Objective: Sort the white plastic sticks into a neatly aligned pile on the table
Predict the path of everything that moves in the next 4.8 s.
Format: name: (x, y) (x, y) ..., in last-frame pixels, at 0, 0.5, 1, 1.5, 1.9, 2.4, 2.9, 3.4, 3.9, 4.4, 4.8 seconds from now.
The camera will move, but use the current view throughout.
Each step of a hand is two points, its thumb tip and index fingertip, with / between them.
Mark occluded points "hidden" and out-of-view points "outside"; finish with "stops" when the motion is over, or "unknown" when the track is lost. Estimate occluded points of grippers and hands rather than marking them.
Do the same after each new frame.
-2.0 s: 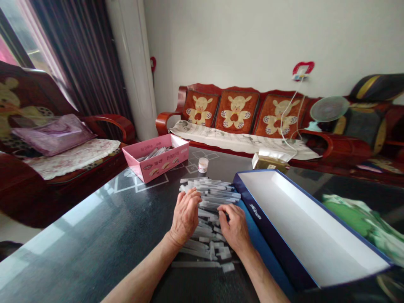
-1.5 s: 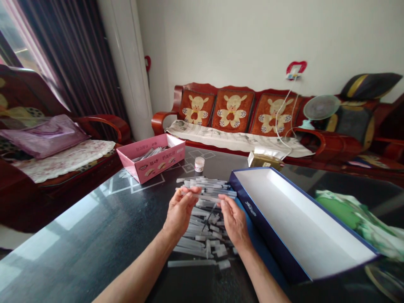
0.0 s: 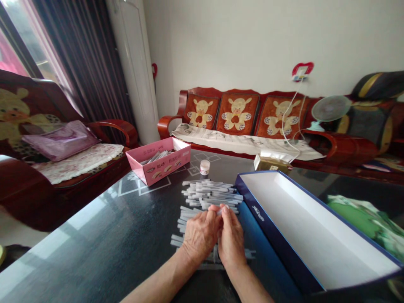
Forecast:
left hand: (218, 217)/(218, 217) (224, 212)/(220, 229) (220, 216)/(221, 222) (223, 223)/(224, 231) (217, 217)/(218, 218) (205, 214)/(210, 209) (210, 215)/(209, 221) (211, 215)/(210, 219) (183, 193)/(188, 197) (185, 194)/(190, 200) (196, 201)/(198, 197)
right hand: (225, 207)/(219, 205) (227, 206)/(220, 205) (223, 205)/(218, 204) (232, 202)/(226, 202) (230, 207)/(226, 206) (230, 217)/(219, 211) (219, 217)/(218, 220) (231, 212)/(227, 212) (232, 214)/(229, 211) (233, 216)/(230, 215) (230, 210)/(227, 208)

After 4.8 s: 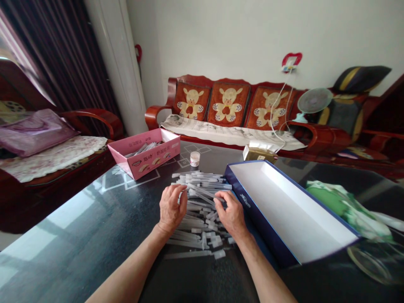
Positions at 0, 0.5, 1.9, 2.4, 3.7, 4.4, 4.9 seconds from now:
white plastic stick: (199, 194) (203, 196) (187, 201) stops
left hand: (184, 192)/(187, 189) (196, 200)/(202, 195) (201, 203)/(202, 199) stops
right hand: (218, 199)/(216, 198) (213, 198)/(210, 194) (207, 201)/(205, 199) (208, 201)/(206, 201) (209, 200)/(206, 205) (210, 199)/(206, 201) (211, 202)/(208, 202)

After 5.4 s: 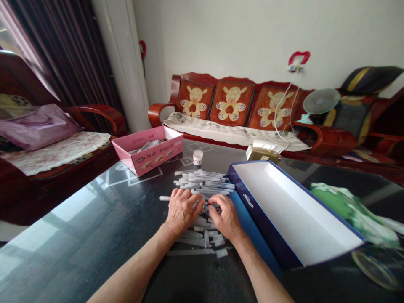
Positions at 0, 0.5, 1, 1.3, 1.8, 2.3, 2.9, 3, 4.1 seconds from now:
white plastic stick: (186, 199) (188, 200) (184, 198) (187, 199) (188, 181) (224, 195) (206, 196) stops
left hand: (203, 200)/(201, 199) (206, 204)/(205, 202) (199, 198)/(201, 195) (201, 201)/(204, 198) (197, 202)/(206, 204) (214, 225)/(223, 233) (201, 198)/(203, 192) (203, 200)/(207, 193) (201, 201)/(206, 195)
right hand: (211, 207)/(209, 205) (210, 203)/(208, 205) (227, 193)/(224, 192) (210, 202)/(206, 199) (215, 202)/(211, 196) (227, 188)/(226, 184) (216, 193)/(217, 193) (212, 196)/(213, 194) (213, 194)/(212, 194)

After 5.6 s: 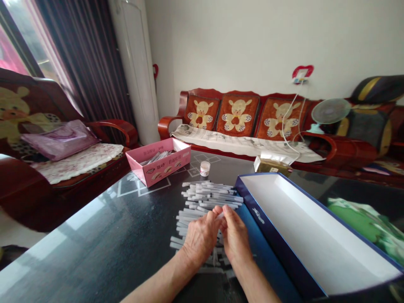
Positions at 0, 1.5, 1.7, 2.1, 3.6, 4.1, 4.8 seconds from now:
white plastic stick: (220, 216) (223, 215) (226, 214) (213, 208) hidden (227, 204) hidden
left hand: (215, 221)/(218, 219) (224, 214)/(223, 227) (223, 214)/(225, 227) (213, 211)/(214, 211) (190, 197)/(191, 201) stops
right hand: (224, 206)/(220, 208) (230, 204)/(224, 202) (233, 202)/(228, 200) (220, 210)/(219, 204) (238, 219)/(233, 218) (235, 213)/(228, 208) (234, 216)/(230, 212)

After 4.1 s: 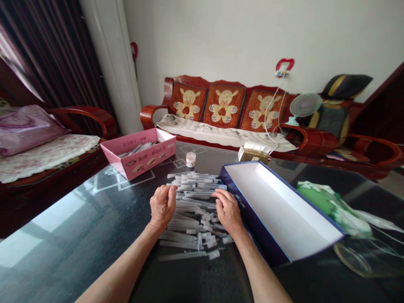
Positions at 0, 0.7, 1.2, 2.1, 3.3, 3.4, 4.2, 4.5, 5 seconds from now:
white plastic stick: hidden (201, 194) (199, 192) (183, 201) (183, 204) (182, 205) stops
left hand: (173, 188)/(176, 191) (175, 189)/(178, 193) (177, 191)/(180, 194) (196, 205)/(201, 200) (199, 205)/(199, 204) stops
right hand: (219, 200)/(212, 196) (218, 203)/(214, 200) (218, 201)/(214, 200) (206, 202)/(203, 200) (203, 200)/(201, 204) (203, 200)/(201, 204) (204, 201)/(202, 197) (204, 201)/(201, 205) (203, 201)/(202, 207)

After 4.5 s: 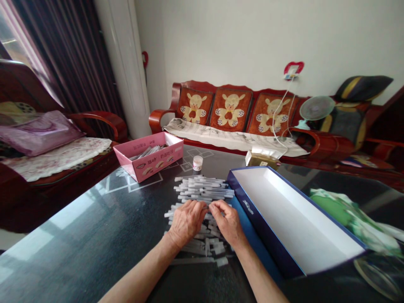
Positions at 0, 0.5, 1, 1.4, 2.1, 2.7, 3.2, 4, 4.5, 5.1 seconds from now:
white plastic stick: (189, 210) (189, 211) (189, 209) (189, 209) (189, 210) (188, 209) (188, 209) (187, 209) (190, 192) (203, 196)
left hand: (205, 210)/(205, 209) (206, 210)/(205, 211) (205, 211)/(205, 211) (205, 211)/(205, 211) (205, 211)/(204, 211) (204, 209)/(203, 208) (203, 208)/(203, 207) (204, 208)/(203, 207) (193, 203)/(201, 199) (196, 195)/(194, 190)
right hand: (212, 206)/(209, 210) (211, 206)/(210, 211) (211, 206)/(210, 211) (211, 206)/(209, 211) (211, 206)/(209, 213) (214, 207)/(211, 205) (211, 209)/(209, 209) (212, 209)/(207, 204) (219, 207)/(216, 203) (222, 198)/(221, 195)

